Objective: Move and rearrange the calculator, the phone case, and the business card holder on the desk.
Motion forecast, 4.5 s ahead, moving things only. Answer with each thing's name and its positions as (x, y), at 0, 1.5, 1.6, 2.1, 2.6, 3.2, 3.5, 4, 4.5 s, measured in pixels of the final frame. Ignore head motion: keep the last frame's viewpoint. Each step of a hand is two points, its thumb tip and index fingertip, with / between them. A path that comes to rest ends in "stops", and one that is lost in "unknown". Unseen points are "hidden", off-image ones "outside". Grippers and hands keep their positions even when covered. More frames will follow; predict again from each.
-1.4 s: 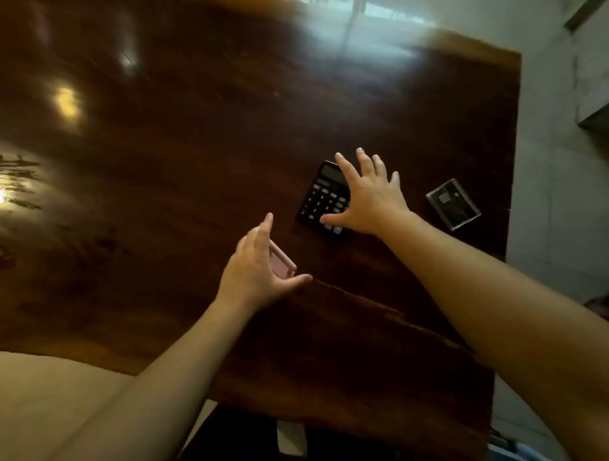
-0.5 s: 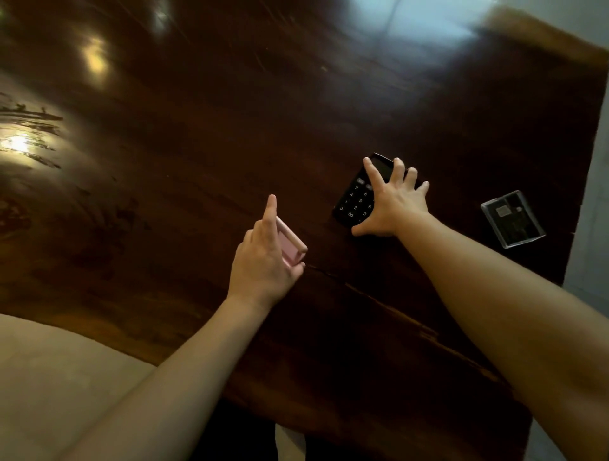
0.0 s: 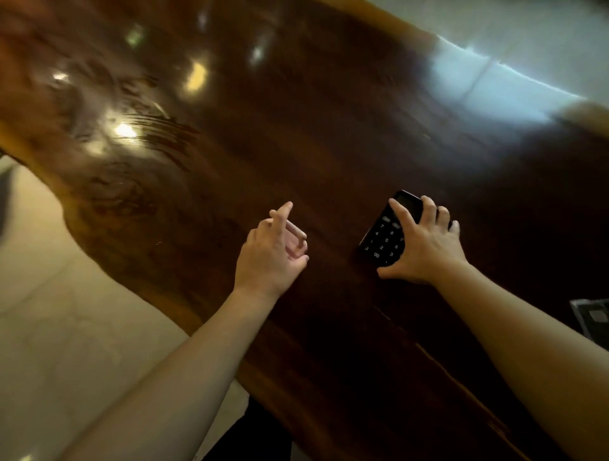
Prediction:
black calculator: (400, 234) (195, 222) stops
pink chair-shaped phone stand: (285, 238) (131, 215) (130, 215) (127, 222) stops
clear business card holder: (596, 320) (596, 320) (596, 320) (596, 320) (596, 320) (596, 320) (600, 326) (553, 298) (412, 237)
left hand: (309, 260)/(286, 203) (144, 209)/(72, 183) (139, 208)/(65, 180) (269, 235)/(231, 176) (422, 288)/(409, 219) (503, 331)/(496, 267) (497, 328)/(493, 267) (471, 310)/(463, 251) (360, 268)/(338, 216)
right hand: (375, 275)/(393, 199) (185, 257)/(161, 194) (182, 249)/(170, 190) (287, 233)/(305, 187) (491, 286)/(527, 257) (605, 345)/outside (608, 347)/outside (569, 321)/(586, 291) (425, 253)/(426, 219)

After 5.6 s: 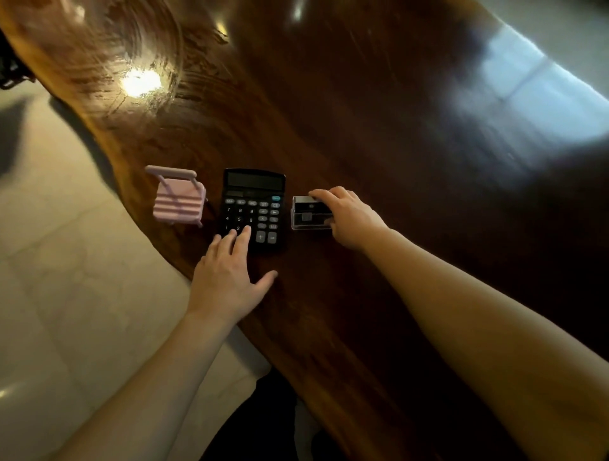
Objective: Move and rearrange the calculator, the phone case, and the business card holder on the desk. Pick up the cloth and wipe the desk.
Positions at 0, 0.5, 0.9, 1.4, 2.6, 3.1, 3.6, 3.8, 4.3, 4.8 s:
left hand: (276, 270)/(242, 225) (326, 256)/(302, 197) (491, 323)/(491, 240) outside outside outside unknown
right hand: (328, 222)/(311, 187) (366, 251)/(389, 200) (518, 360)/(584, 320) outside outside unknown

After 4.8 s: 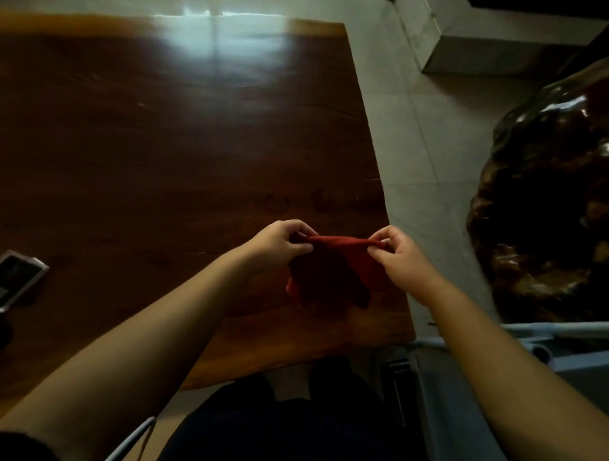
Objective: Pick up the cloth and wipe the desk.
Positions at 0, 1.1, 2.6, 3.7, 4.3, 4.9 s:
red cloth: (333, 271) (363, 211) (288, 251) (285, 216) (313, 263) (344, 216)
left hand: (310, 246)/(317, 237) (248, 266)/(217, 241) (249, 293)/(205, 268) (250, 285)/(215, 262) (239, 283)/(217, 260) (237, 286)/(215, 264)
right hand: (369, 246)/(367, 243) (332, 210)/(351, 193) (261, 284)/(258, 248) (255, 234)/(260, 203) (288, 307)/(282, 271) (322, 230)/(329, 204)

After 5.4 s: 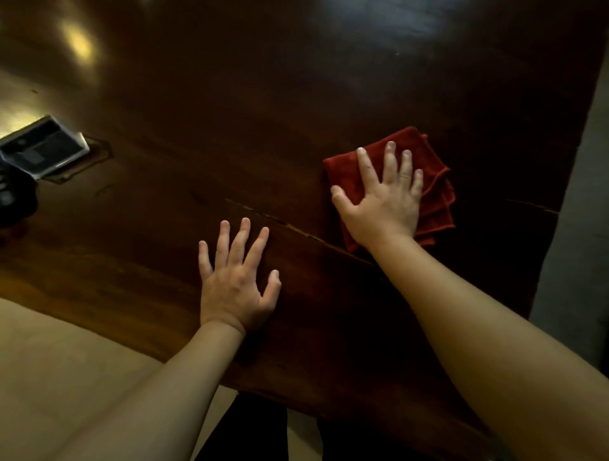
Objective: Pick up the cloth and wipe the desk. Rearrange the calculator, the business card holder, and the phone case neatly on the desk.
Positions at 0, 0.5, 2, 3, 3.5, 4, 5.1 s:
black calculator: (10, 193) (10, 193) (10, 193) (0, 174) (59, 145) (261, 134) (441, 174)
clear business card holder: (44, 147) (44, 147) (44, 147) (57, 149) (161, 138) (373, 173) (499, 222)
red cloth: (388, 190) (356, 265) (400, 278) stops
left hand: (274, 272)/(262, 228) (274, 271)/(258, 227) outside (25, 174)/outside (93, 151)/outside (304, 163)/(233, 88) (481, 218)/(445, 136)
right hand: (336, 187)/(366, 150) (308, 296)/(314, 242) (103, 217)/(109, 174) (36, 160)/(22, 130) (140, 144)/(136, 107) (363, 180)/(375, 143) (505, 229)/(519, 194)

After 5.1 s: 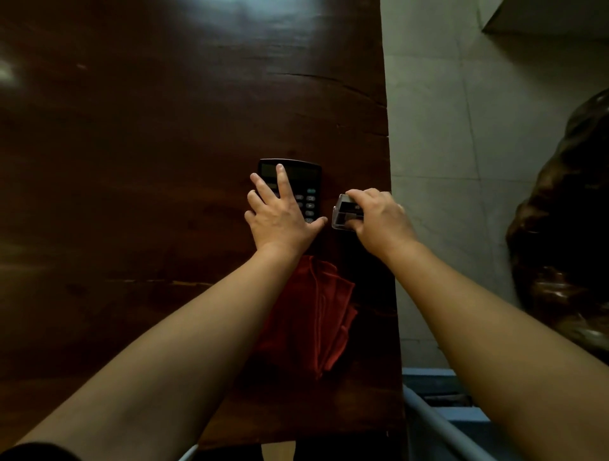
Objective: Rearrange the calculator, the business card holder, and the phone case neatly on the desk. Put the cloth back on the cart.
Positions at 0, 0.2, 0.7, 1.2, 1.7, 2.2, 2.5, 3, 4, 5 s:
pink chair-shaped phone stand: outside outside outside outside outside outside outside (63, 206) (205, 202) (207, 202)
red cloth: (304, 316) (304, 316) (304, 316) (304, 316) (304, 316) (304, 316) (304, 316) (304, 316) (304, 316) (292, 317)
left hand: (329, 220)/(274, 166) (328, 210)/(266, 166) (228, 246)/(159, 200) outside outside outside outside (98, 224)/(8, 167) (225, 225)/(159, 177) (289, 283)/(278, 273)
right hand: (350, 222)/(351, 191) (343, 224)/(352, 182) (267, 238)/(285, 185) outside outside outside outside (120, 266)/(140, 206) (287, 293)/(314, 250) (309, 293)/(329, 292)

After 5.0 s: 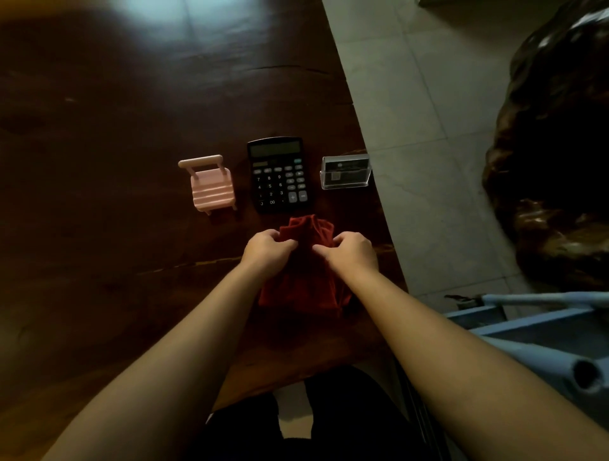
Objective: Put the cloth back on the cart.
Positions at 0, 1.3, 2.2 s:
red cloth: (304, 266) outside outside
left hand: (295, 239)/(284, 237) outside outside
right hand: (315, 245)/(332, 242) outside outside

